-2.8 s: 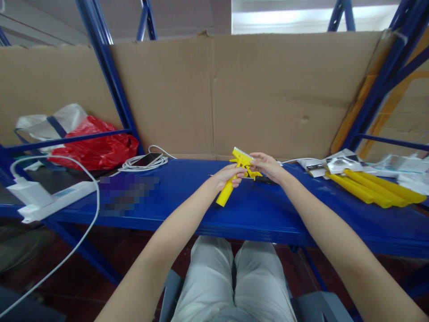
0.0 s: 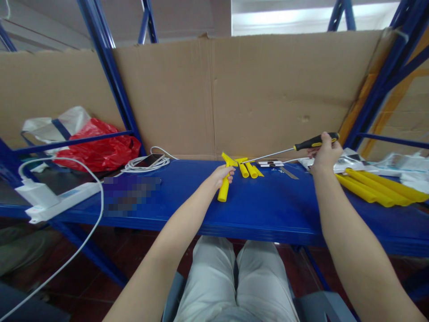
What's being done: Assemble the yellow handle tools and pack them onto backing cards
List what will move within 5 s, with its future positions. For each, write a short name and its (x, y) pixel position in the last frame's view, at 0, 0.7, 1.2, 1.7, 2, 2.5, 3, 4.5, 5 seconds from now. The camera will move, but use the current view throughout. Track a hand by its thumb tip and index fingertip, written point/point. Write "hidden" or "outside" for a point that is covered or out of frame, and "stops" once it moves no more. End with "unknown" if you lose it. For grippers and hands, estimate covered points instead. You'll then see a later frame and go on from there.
black and yellow screwdriver: (297, 147) (294, 147) (294, 147) (282, 150) (281, 151) (280, 150) (279, 151) (275, 150) (276, 153)
right hand: (324, 135)/(320, 139) (320, 135)/(318, 139) (320, 135)/(318, 139) (303, 138)/(305, 141) (302, 139)/(306, 142) (300, 135)/(304, 140) (306, 130)/(296, 141) (301, 136)/(295, 144) (301, 134)/(295, 142)

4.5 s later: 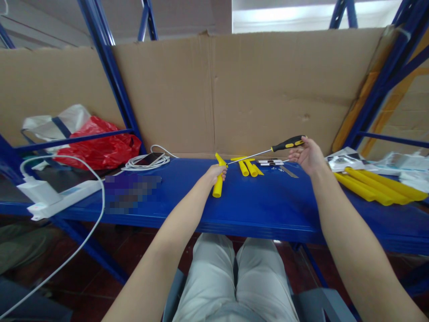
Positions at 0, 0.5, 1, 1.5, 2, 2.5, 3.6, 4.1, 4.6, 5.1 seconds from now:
right hand: (301, 135)/(295, 143) (301, 133)/(294, 141) (301, 133)/(300, 144) (302, 132)/(297, 143) (302, 132)/(302, 144) (302, 133)/(302, 143) (308, 129)/(299, 141) (301, 132)/(304, 144) stops

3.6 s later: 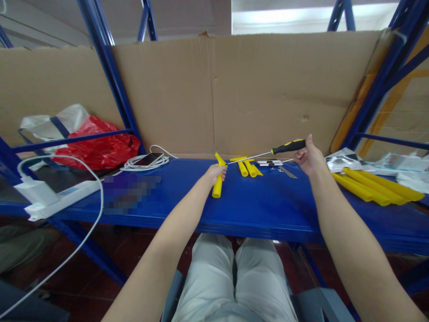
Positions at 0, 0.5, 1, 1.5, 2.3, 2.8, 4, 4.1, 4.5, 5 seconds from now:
right hand: (306, 130)/(298, 142) (300, 133)/(302, 144) (300, 133)/(298, 143) (298, 135)/(301, 145) (300, 133)/(302, 143) (298, 134)/(305, 146) (300, 133)/(305, 147) (300, 133)/(303, 146) (301, 132)/(299, 141) (298, 135)/(303, 147)

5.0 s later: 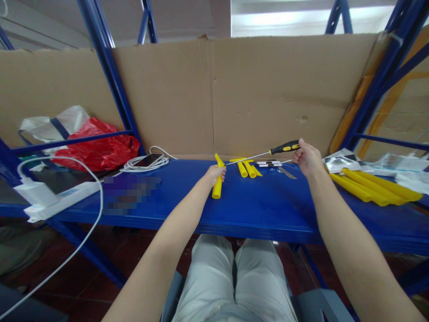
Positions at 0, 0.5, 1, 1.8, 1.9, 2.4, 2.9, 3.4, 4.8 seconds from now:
yellow T-shaped scraper: (219, 177) (219, 177) (219, 178) (219, 178) (219, 177) (220, 178) (220, 177) (221, 177) (236, 176)
black and yellow screwdriver: (272, 151) (272, 151) (272, 151) (272, 151) (272, 151) (275, 154) (260, 160) (247, 178) (247, 180)
left hand: (226, 171)/(225, 167) (226, 171)/(225, 167) (227, 170)/(225, 167) (227, 171)/(225, 167) (228, 171)/(226, 167) (227, 171)/(226, 167) (227, 170)/(226, 167) (228, 171)/(229, 165) (235, 179)/(243, 170)
right hand: (297, 135)/(302, 147) (298, 135)/(303, 148) (298, 135)/(302, 148) (296, 135)/(300, 147) (295, 136)/(300, 146) (297, 134)/(303, 147) (277, 148)/(285, 153) (265, 186)/(264, 176) (284, 170)/(280, 168)

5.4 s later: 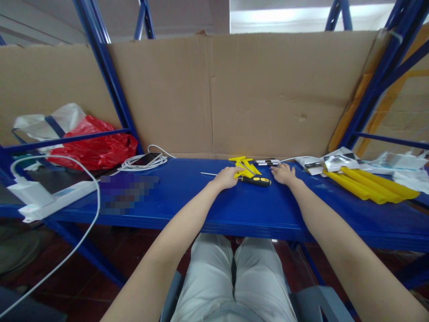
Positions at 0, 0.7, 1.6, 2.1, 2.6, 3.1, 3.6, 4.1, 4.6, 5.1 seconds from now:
left hand: (234, 178)/(243, 169) (236, 178)/(244, 170) (237, 177)/(244, 167) (237, 176)/(245, 168) (236, 175)/(246, 166) stops
right hand: (271, 169)/(269, 167) (272, 172)/(270, 173) (248, 169)/(250, 171) (250, 169)/(250, 172) (250, 169)/(250, 170) (249, 165)/(250, 160) (252, 163)/(253, 158) (252, 160)/(252, 159) (251, 163)/(251, 162) (253, 158)/(252, 161)

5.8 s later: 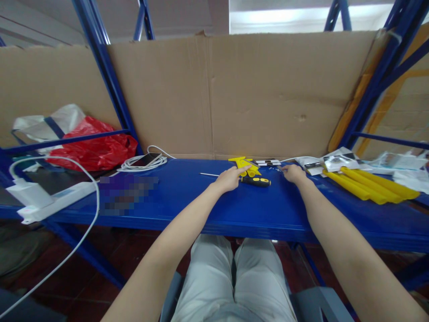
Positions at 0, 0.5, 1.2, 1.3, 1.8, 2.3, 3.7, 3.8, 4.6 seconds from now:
yellow T-shaped scraper: (239, 172) (240, 171) (240, 172) (240, 172) (239, 172) (236, 180) (236, 177) (233, 175) (230, 172)
black and yellow screwdriver: (246, 180) (246, 180) (246, 180) (246, 180) (246, 180) (246, 180) (246, 180) (246, 180) (262, 157)
left hand: (237, 177)/(248, 165) (238, 177)/(248, 164) (238, 177)/(249, 165) (239, 177)/(249, 165) (239, 175)/(250, 162) (247, 176)/(243, 159) (246, 173)/(244, 156) (243, 170)/(239, 154) (236, 166)/(229, 152)
right hand: (284, 172)/(280, 169) (282, 172)/(278, 170) (280, 174)/(277, 176) (280, 174)/(276, 175) (272, 166)/(268, 167) (255, 160)/(255, 161) (252, 159)/(255, 157) (253, 164)/(255, 163) (272, 148)/(277, 152)

